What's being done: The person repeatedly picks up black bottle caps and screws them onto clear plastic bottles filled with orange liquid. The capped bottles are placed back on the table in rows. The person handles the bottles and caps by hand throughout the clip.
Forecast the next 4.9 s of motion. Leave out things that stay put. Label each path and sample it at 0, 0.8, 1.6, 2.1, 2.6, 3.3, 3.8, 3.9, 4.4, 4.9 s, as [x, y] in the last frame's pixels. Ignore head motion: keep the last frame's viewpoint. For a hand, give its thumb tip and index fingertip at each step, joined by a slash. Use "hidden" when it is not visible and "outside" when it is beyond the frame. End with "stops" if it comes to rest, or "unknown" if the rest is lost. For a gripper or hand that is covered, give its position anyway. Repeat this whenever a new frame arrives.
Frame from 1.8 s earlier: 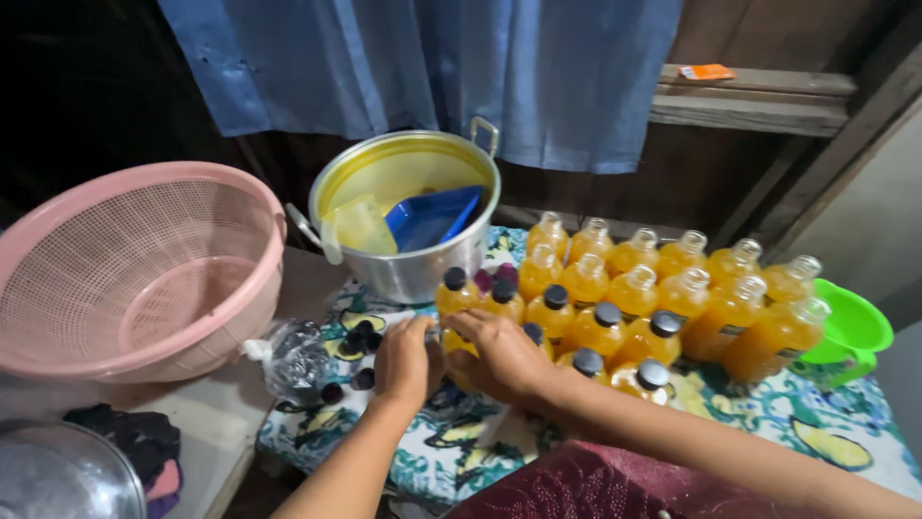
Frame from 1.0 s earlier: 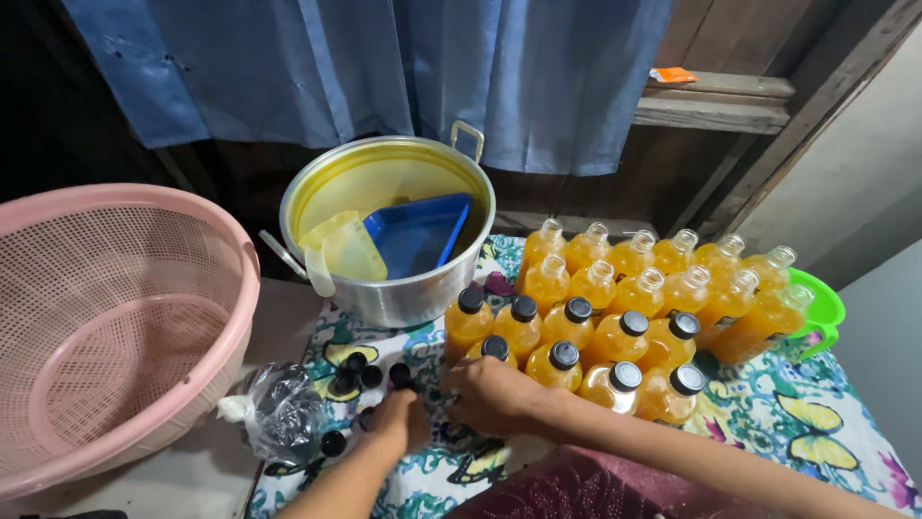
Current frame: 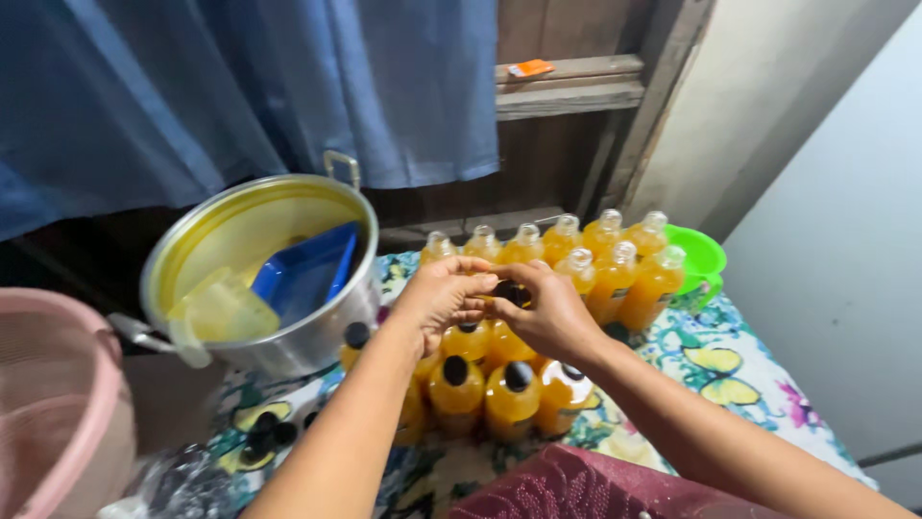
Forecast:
black bottle cap: [510, 293] hidden hidden [684, 322] [673, 325] [658, 330] [670, 330] [677, 329] [673, 328] [685, 325]
clear bottle of orange liquid: [653, 290] [657, 290] [655, 322] [648, 365] [647, 368] [640, 371] [645, 368] stops
left hand: [493, 280]/[489, 270] [658, 289]/[643, 282] [674, 314]/[658, 301] [673, 360]/[635, 321] [684, 360]/[642, 328] [648, 358]/[638, 324] [671, 358]/[641, 327] [664, 354]/[635, 326] [677, 362]/[645, 323] [682, 360]/[643, 324]
right hand: [489, 305]/[492, 273] [680, 258]/[673, 239] [682, 303]/[674, 289] [683, 342]/[677, 314] [681, 341]/[654, 318] [663, 342]/[657, 323] [682, 350]/[657, 326] [685, 342]/[655, 319] [683, 335]/[666, 326] [696, 327]/[668, 324]

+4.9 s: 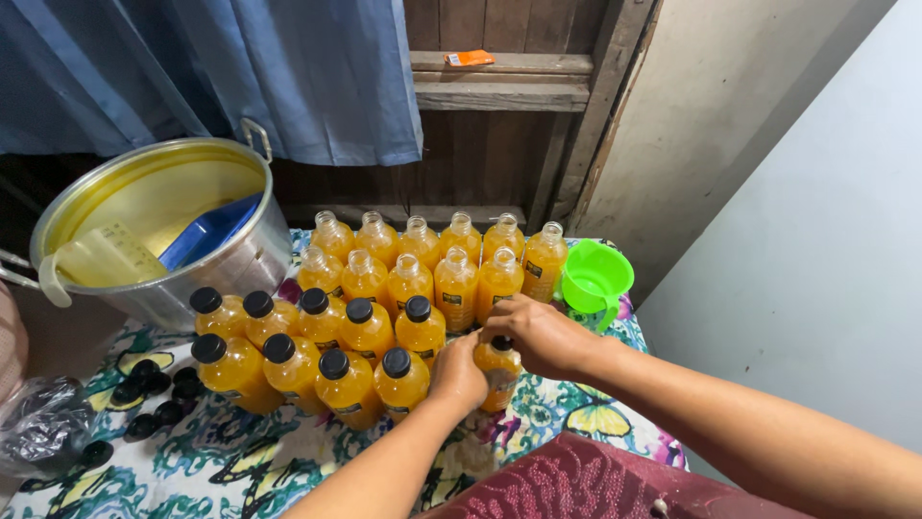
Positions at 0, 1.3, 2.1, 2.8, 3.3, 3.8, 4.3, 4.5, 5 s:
black bottle cap: [501, 342] [498, 346] [496, 344] [494, 347] [482, 330] [471, 316] [474, 315] stops
clear bottle of orange liquid: [498, 378] [495, 381] [495, 382] [494, 384] [479, 368] [467, 356] [464, 347] stops
left hand: [514, 377]/[491, 335] [514, 381]/[495, 335] [506, 379]/[488, 335] [493, 378]/[490, 343] [415, 334]/[426, 311] [413, 345]/[412, 335] [411, 345]/[399, 328] [400, 348]/[380, 301] [326, 351]/[287, 298]
right hand: [512, 345]/[485, 338] [509, 356]/[480, 340] [496, 362]/[487, 337] [494, 368]/[495, 339] [487, 351]/[475, 318] [464, 342]/[467, 306] [436, 352]/[437, 293] [412, 353]/[415, 285] [325, 355]/[323, 286]

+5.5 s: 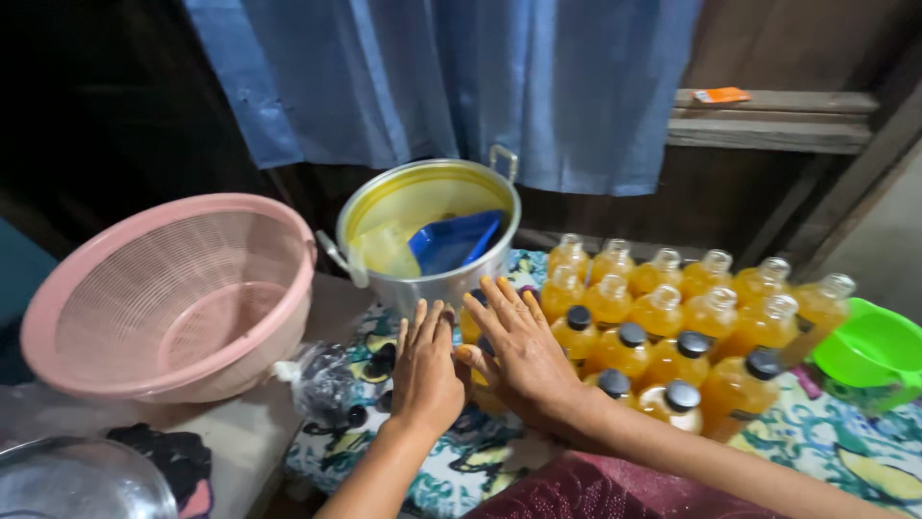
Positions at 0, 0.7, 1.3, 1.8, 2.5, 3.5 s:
black bottle cap: hidden hidden hidden [447, 302] [686, 302] hidden
left hand: [457, 360]/[447, 311] [363, 432]/[361, 432] [370, 410]/[374, 408] [447, 301]/[451, 288] [670, 297]/[668, 292] [746, 406]/[774, 370]
right hand: [465, 355]/[467, 298] [385, 384]/[398, 380] [397, 371]/[407, 361] [418, 319]/[429, 283] [667, 305]/[674, 287] [768, 329]/[771, 301]

